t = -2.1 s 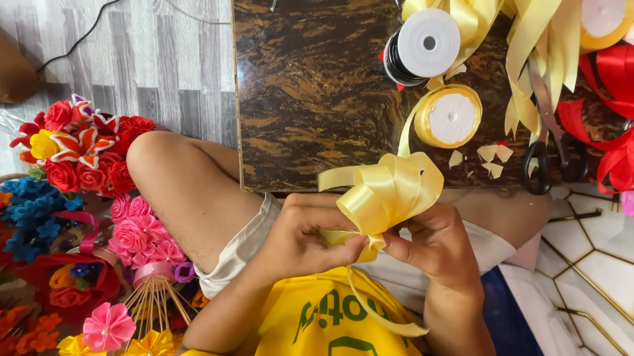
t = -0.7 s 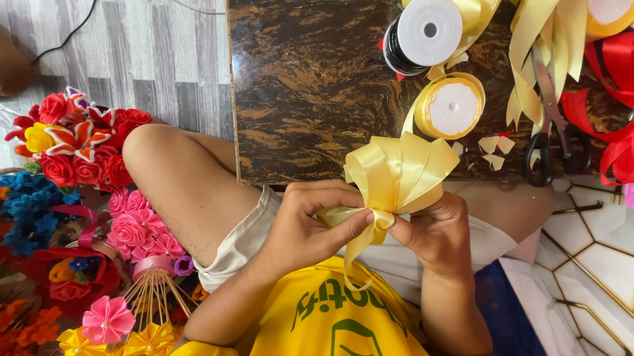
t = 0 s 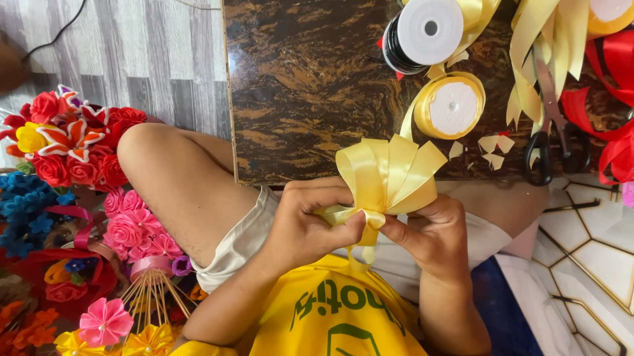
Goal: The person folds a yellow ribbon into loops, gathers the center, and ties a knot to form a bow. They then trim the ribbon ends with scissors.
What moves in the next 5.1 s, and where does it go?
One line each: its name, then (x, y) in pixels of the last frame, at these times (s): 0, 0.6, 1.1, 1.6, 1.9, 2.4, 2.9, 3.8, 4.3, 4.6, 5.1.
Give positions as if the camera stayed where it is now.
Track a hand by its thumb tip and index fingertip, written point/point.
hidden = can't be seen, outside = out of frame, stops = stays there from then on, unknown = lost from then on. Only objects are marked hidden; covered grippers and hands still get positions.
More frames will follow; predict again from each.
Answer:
yellow ribbon bow: (383, 191) (381, 198) (380, 209) (382, 206) (385, 195) (386, 214) (387, 205) (389, 211) (390, 201) stops
left hand: (375, 212)/(367, 214) (372, 227)/(371, 222) (373, 247)/(379, 237) (374, 243)/(373, 233) (369, 221)/(368, 221) (374, 246)/(370, 245) (372, 227)/(367, 227) (376, 240)/(373, 239) (377, 234)/(372, 229) (374, 228)/(366, 227) (372, 226)/(369, 227)
right hand: (373, 221)/(379, 201) (382, 235)/(379, 208) (384, 248)/(377, 220) (381, 240)/(377, 215) (376, 224)/(385, 206) (381, 249)/(384, 222) (374, 231)/(380, 218) (381, 245)/(382, 210) (377, 241)/(390, 231) (378, 228)/(386, 227) (372, 230)/(383, 223)

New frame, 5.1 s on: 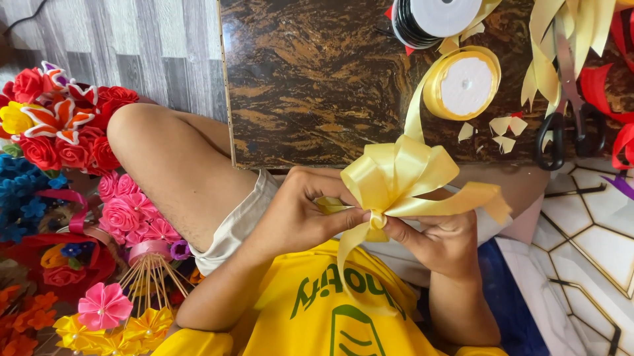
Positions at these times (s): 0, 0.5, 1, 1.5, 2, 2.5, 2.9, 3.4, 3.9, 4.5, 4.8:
yellow ribbon bow: (393, 190) (384, 184) (388, 170) (392, 175) (392, 181) (385, 200) (388, 191) (391, 178) stops
left hand: (376, 214)/(373, 214) (376, 219)/(375, 211) (373, 201)/(366, 196) (375, 204)/(369, 203) (369, 215)/(371, 212) (379, 236)/(381, 212) (377, 227)/(369, 210) (376, 230)/(371, 209) (374, 219)/(371, 206) (371, 213)/(371, 204) (374, 205)/(370, 201)
right hand: (375, 217)/(386, 210) (377, 214)/(389, 204) (379, 201)/(393, 197) (384, 200)/(396, 195) (388, 208)/(397, 205) (392, 227)/(401, 223) (387, 218)/(397, 215) (385, 209)/(397, 208) (385, 217)/(395, 213) (385, 212)/(392, 206) (384, 210)/(391, 205)

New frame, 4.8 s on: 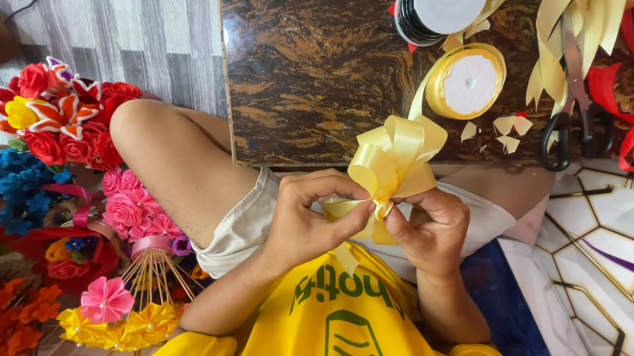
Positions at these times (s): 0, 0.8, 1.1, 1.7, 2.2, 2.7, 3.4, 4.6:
yellow ribbon bow: (390, 175) (413, 190) (417, 193) (415, 200) (412, 200) (396, 216) (384, 207) (347, 156)
left hand: (375, 204)/(371, 199) (382, 215)/(376, 213) (384, 217)/(377, 213) (384, 219)/(376, 220) (375, 220)/(380, 222) (374, 243)/(380, 229) (372, 235)/(383, 228) (351, 188)/(363, 170)
right hand: (385, 209)/(393, 204) (394, 213)/(407, 214) (394, 217)/(429, 209) (389, 225)/(405, 220) (394, 227)/(405, 219) (390, 249)/(406, 238) (391, 231)/(403, 220) (390, 256)/(386, 233)

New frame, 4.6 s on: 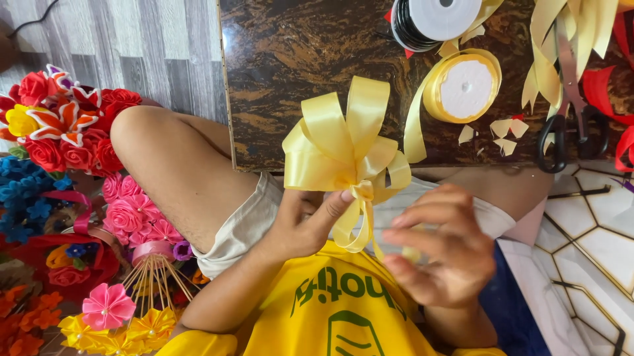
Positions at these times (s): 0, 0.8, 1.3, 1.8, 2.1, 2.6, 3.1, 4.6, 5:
yellow ribbon bow: (346, 161) (284, 152) (275, 154) (283, 154) (303, 149) (349, 163) (324, 151) (323, 146) (322, 145)
black-handled scissors: (568, 102) (568, 102) (568, 102) (568, 102) (568, 102) (568, 102) (568, 102) (472, 221) (427, 198)
white spool of black wire: (437, 16) (437, 16) (437, 16) (407, 8) (421, 22) (416, 46) stops
piece of black wire: hidden hidden hidden hidden (470, 80) (400, 171) (390, 133) (383, 134) (403, 107)
left hand: (350, 192)/(362, 175) (292, 178)/(306, 153) (282, 179)/(290, 145) (290, 179)/(304, 149) (305, 177)/(324, 151) (342, 182)/(369, 172) (312, 169)/(326, 176) (314, 164)/(343, 156) (314, 161)/(337, 152)
right hand: (389, 259)/(385, 237) (495, 86)/(498, 82) (421, 77)/(415, 59) (450, 15)/(447, 23) (478, 104)/(475, 113) (388, 185)/(395, 198) (557, 150)/(574, 131) (450, 258)/(450, 220) (416, 232)/(403, 200)

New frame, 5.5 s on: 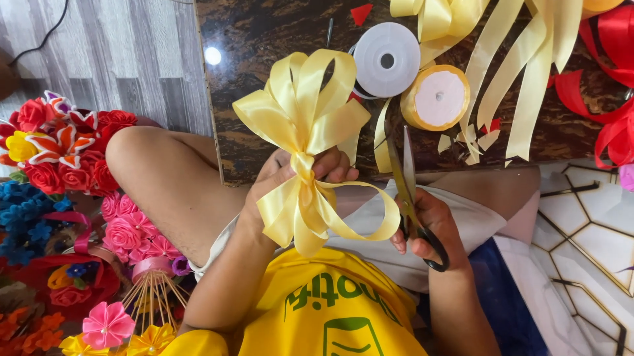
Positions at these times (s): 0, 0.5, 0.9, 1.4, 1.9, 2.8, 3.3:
yellow ribbon bow: (303, 153) (297, 157) (299, 156) (303, 157) (302, 159) (288, 159) (301, 181)
black-handled scissors: (409, 208) (399, 192) (393, 183) (392, 186) (391, 185) (522, 140) (531, 104)
piece of black wire: (378, 130) (377, 140) (377, 143) (371, 153) (371, 156) (342, 169) (350, 190)
left hand: (291, 170)/(312, 166) (285, 174)/(310, 168) (288, 171)/(316, 164) (290, 169)/(320, 158) (293, 169)/(323, 163) (281, 176)/(297, 184) (295, 202)/(324, 191)
right hand: (414, 251)/(392, 214) (403, 240)/(391, 197) (402, 233)/(382, 190) (396, 234)/(383, 195) (398, 234)/(380, 192) (481, 176)/(526, 140) (527, 148)/(556, 97)

